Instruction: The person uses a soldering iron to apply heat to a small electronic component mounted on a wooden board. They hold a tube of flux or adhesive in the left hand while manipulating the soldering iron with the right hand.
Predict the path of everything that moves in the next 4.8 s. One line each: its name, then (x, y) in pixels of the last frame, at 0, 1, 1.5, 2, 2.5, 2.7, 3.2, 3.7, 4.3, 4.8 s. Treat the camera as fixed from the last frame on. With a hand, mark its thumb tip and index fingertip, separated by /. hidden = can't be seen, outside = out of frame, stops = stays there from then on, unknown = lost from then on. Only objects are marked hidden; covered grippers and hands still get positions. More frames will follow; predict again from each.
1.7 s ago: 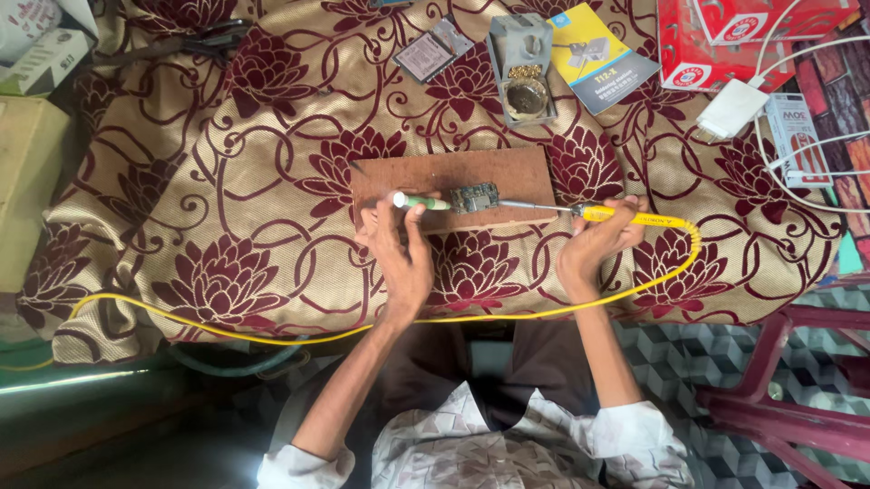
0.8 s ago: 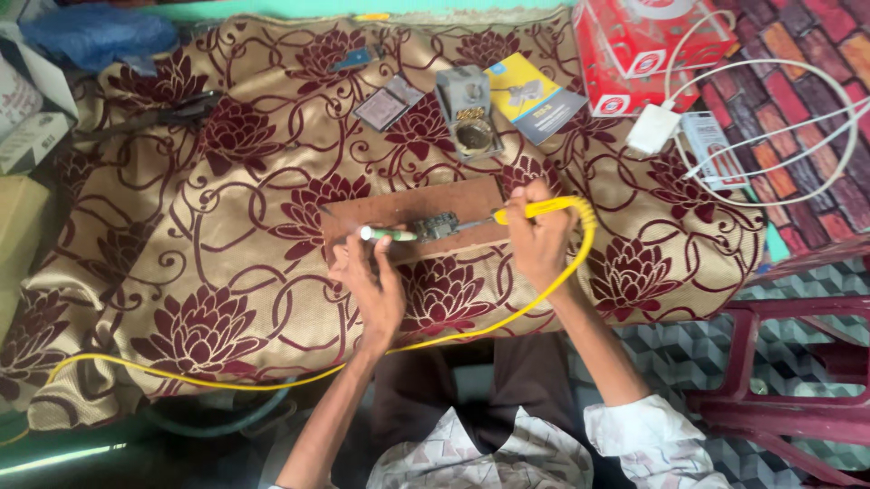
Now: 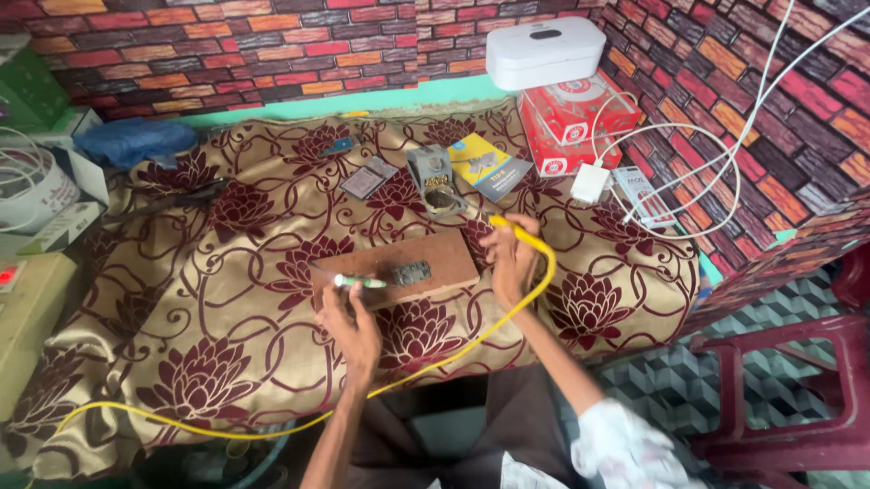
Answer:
yellow soldering iron: (499, 223) (498, 227) (506, 267) (502, 268) (495, 270) (506, 268) (503, 268) (501, 271) stops
left hand: (355, 285)/(346, 274) (353, 289)/(349, 283) (350, 287)/(350, 283) (349, 287)/(348, 280) (352, 288)/(354, 280) (352, 288)/(353, 278) (349, 291)/(345, 283) (344, 296)/(342, 283) (350, 296)/(352, 288) (354, 303)/(350, 290)
right hand: (505, 221)/(503, 215) (507, 226)/(504, 218) (536, 256)/(511, 255) (531, 257)/(509, 257) (520, 256)/(500, 259) (537, 258)/(512, 257) (531, 257)/(508, 257) (529, 257)/(506, 263) (518, 264)/(498, 266) (522, 259)/(504, 266)

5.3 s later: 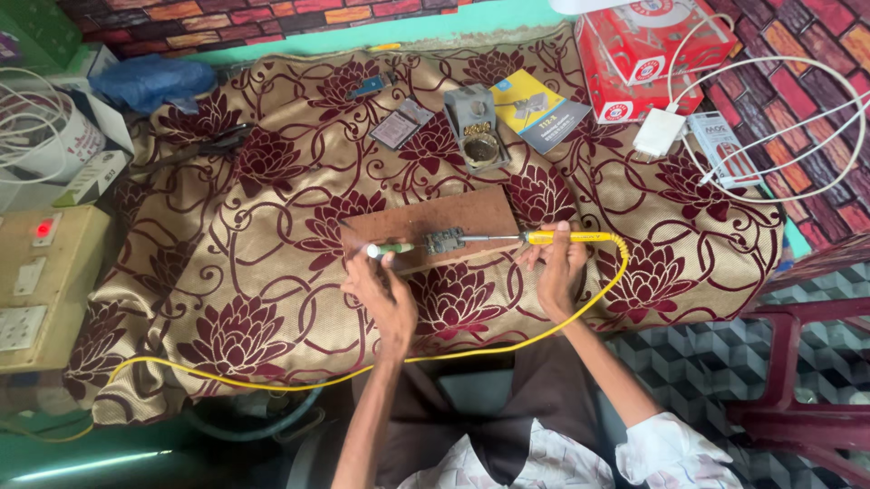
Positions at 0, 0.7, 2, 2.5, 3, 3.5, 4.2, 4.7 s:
yellow soldering iron: (538, 238) (547, 244) (547, 247) (547, 250) (549, 249) (511, 217) (493, 208) (497, 199)
right hand: (564, 225)/(541, 232) (575, 235)/(559, 238) (566, 233)/(555, 245) (567, 237)/(555, 249) (567, 235)/(556, 249) (510, 203)/(526, 224) (482, 192)/(504, 216) (483, 177)/(502, 202)

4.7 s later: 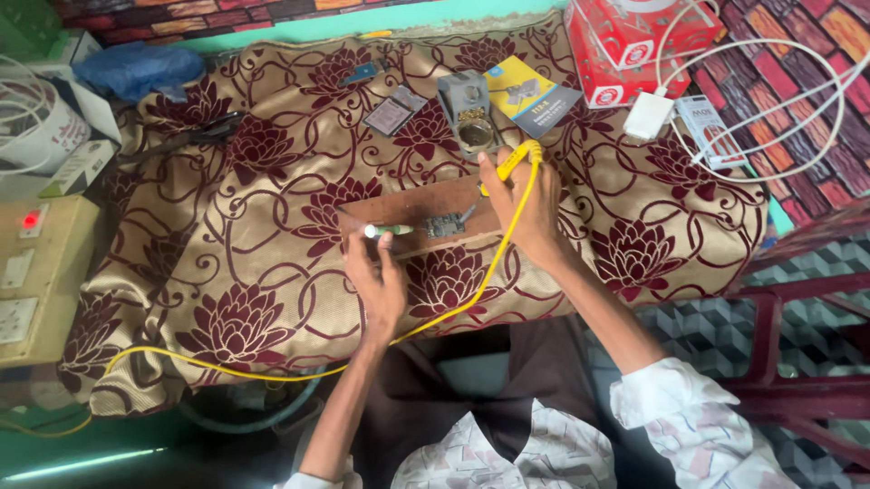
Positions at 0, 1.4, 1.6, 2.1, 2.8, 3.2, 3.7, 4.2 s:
yellow soldering iron: (493, 182) (489, 190) (486, 192) (504, 199) (524, 154) (515, 157) (543, 209) (531, 222)
green and white pen-shaped tool with metal tip: (391, 230) (396, 214) (408, 215) (412, 223) (420, 228) (419, 225) (411, 220) (408, 220)
left hand: (384, 240)/(377, 236) (383, 220)/(387, 203) (399, 236)/(408, 207) (404, 236)/(408, 216) (413, 239)/(417, 219) (409, 236)/(416, 212) (402, 233)/(405, 213) (405, 235)/(403, 215)
right hand: (480, 160)/(499, 186) (475, 173)/(488, 186) (474, 173)/(490, 193) (501, 184)/(514, 207) (525, 144)/(529, 132) (506, 154)/(509, 136) (566, 192)/(543, 199) (548, 209)/(536, 216)

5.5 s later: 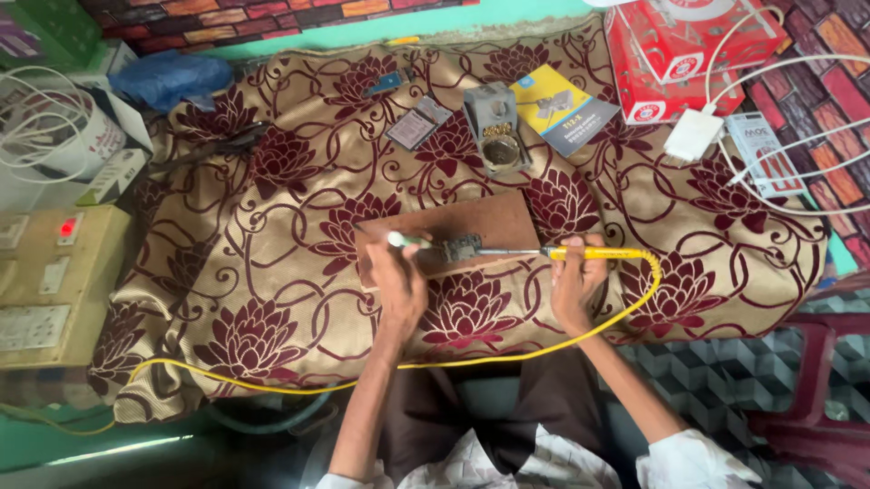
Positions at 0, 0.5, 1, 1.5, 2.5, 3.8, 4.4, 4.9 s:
yellow soldering iron: (560, 253) (558, 256) (558, 257) (561, 252) (562, 254) (544, 259) (567, 234) (532, 180)
green and white pen-shaped tool with metal tip: (413, 242) (407, 242) (405, 256) (405, 249) (404, 248) (391, 254) stops
left hand: (403, 246)/(413, 231) (399, 246)/(398, 239) (394, 255)/(398, 250) (396, 255)/(395, 246) (396, 250)/(395, 245) (381, 256)/(383, 242) (380, 256)/(382, 249) (381, 257)/(385, 249)
right hand: (572, 240)/(571, 254) (573, 242)/(568, 255) (573, 242)/(566, 255) (576, 238)/(570, 250) (583, 243)/(571, 246) (558, 252)/(547, 255) (567, 242)/(574, 232) (536, 186)/(535, 173)

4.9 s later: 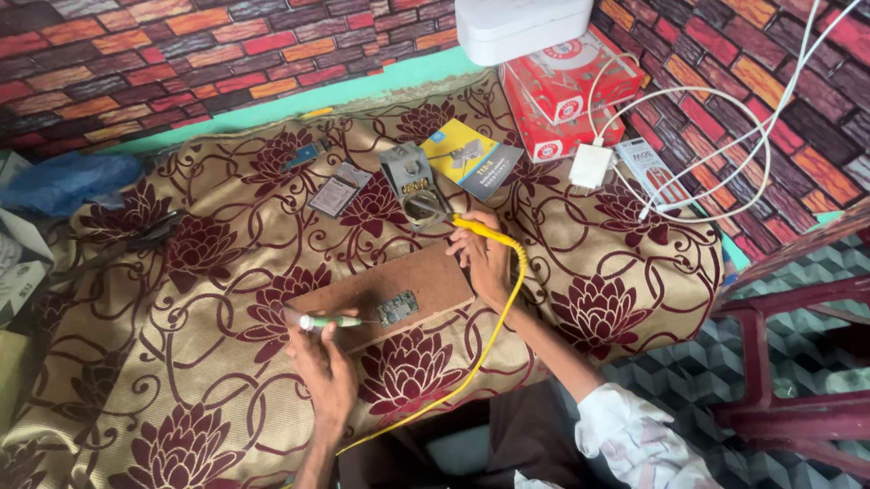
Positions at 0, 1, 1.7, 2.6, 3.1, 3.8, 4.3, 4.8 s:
yellow soldering iron: (462, 223) (517, 270) (505, 267) (502, 289) (507, 294) (498, 286) stops
right hand: (467, 228)/(464, 216) (530, 269)/(519, 266) (520, 267)/(510, 264) (517, 278)/(505, 283) (524, 287)/(512, 287) (508, 288)/(506, 279) (485, 301)/(492, 284) (488, 294)/(492, 281)

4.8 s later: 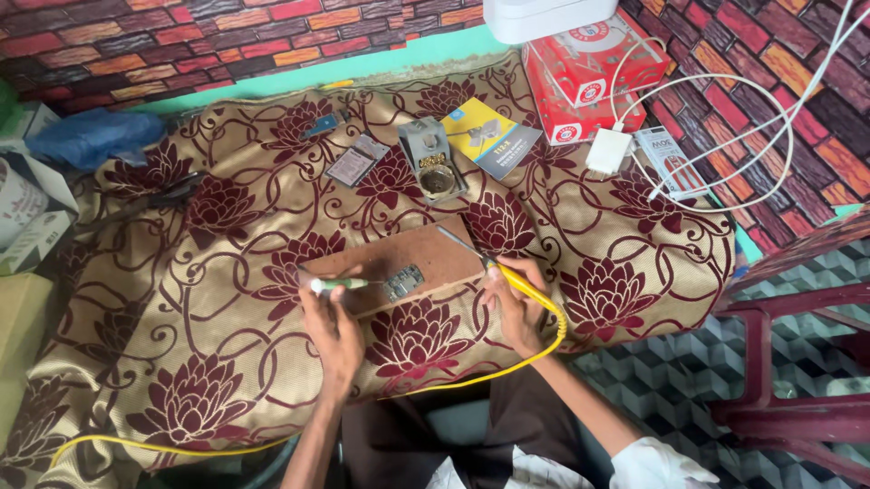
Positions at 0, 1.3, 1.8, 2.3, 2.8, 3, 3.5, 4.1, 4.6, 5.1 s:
yellow soldering iron: (502, 269) (500, 274) (498, 272) (507, 279) (490, 198) (469, 194) (516, 214) (502, 267) (506, 262) (511, 263)
right hand: (496, 273)/(500, 261) (512, 266)/(500, 266) (502, 270)/(497, 266) (490, 280)/(502, 274) (489, 203)/(490, 187) (460, 194)/(458, 179) (513, 229)/(520, 205) (514, 264)/(500, 262) (522, 259)/(509, 253) (525, 259)/(508, 259)

